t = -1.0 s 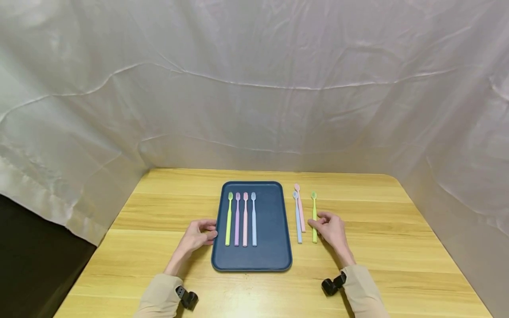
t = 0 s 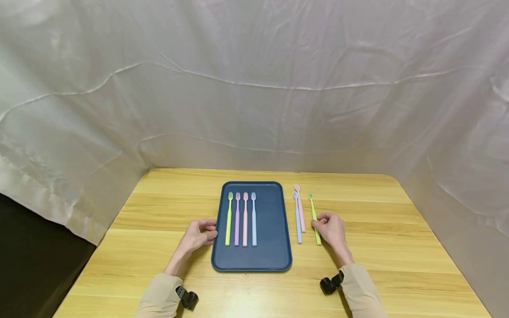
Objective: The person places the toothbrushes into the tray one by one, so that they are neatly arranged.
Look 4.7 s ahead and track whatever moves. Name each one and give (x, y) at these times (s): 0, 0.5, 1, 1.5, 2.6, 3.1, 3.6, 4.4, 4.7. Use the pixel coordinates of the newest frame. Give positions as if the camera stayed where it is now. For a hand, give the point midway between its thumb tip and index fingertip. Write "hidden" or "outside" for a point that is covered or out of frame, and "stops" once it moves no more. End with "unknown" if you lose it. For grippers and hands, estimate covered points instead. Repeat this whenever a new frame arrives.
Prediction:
lime green toothbrush: (315, 219) (316, 219) (316, 218) (317, 217) (315, 212) (308, 211) (299, 212) (288, 211) (285, 210)
right hand: (316, 220) (317, 220) (317, 220) (318, 219) (316, 215) (309, 215) (300, 216) (288, 215) (286, 214)

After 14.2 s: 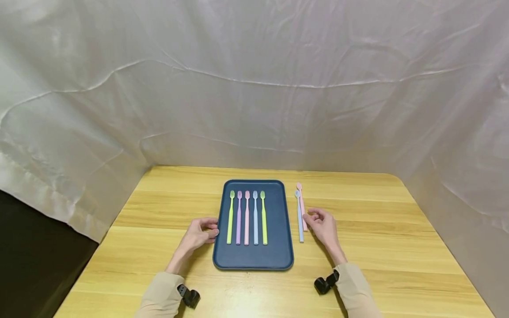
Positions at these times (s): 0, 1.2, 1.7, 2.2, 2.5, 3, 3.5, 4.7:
pink toothbrush: (302, 208) (308, 217) (309, 217) (310, 217) (311, 218) (310, 218) (312, 218) (308, 210)
right hand: (307, 213) (309, 223) (310, 220) (311, 221) (312, 222) (313, 223) (314, 222) (308, 214)

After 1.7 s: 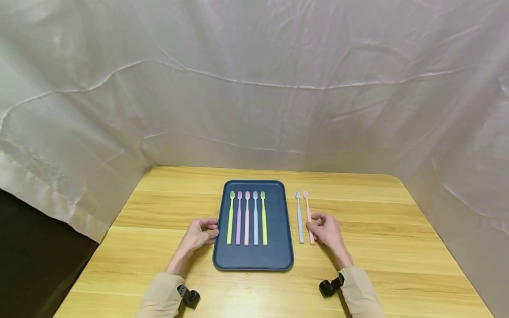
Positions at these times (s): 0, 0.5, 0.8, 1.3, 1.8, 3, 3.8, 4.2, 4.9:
pink toothbrush: (309, 218) (310, 218) (311, 219) (310, 219) (312, 219) (308, 211) (300, 212) (293, 212) hidden
right hand: (310, 220) (311, 222) (312, 223) (313, 223) (314, 223) (308, 214) (298, 216) (292, 216) unknown

